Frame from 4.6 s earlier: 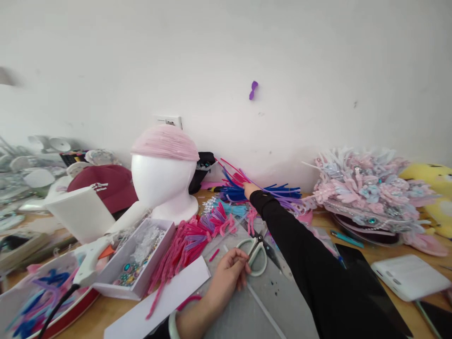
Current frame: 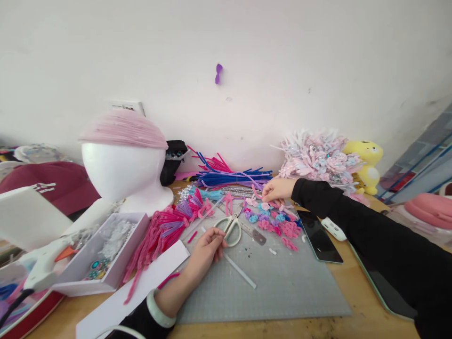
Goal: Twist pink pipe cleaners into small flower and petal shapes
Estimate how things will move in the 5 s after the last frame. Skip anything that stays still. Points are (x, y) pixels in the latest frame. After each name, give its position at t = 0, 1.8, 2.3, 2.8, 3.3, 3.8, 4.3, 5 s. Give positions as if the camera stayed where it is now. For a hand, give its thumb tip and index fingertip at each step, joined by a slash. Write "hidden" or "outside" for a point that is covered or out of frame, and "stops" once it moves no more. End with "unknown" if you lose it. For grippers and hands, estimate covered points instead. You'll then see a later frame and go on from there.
hot pink pipe cleaner: hidden (210, 149) (210, 149) (212, 152) (214, 152) (229, 147) (229, 143) (227, 177)

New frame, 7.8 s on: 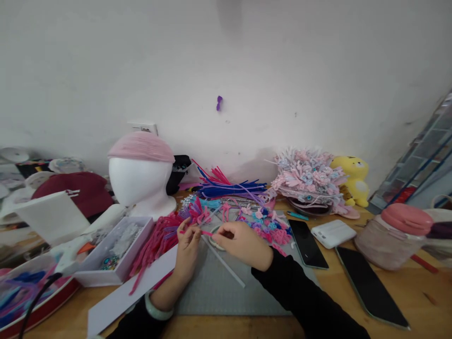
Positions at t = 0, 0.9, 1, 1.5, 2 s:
hot pink pipe cleaner: (214, 234) (221, 226) (221, 224) (217, 222) (210, 231)
right hand: (214, 236)/(216, 245) (223, 215)/(221, 225) (223, 215)/(222, 224) (223, 218)/(220, 226) (216, 229)/(213, 238)

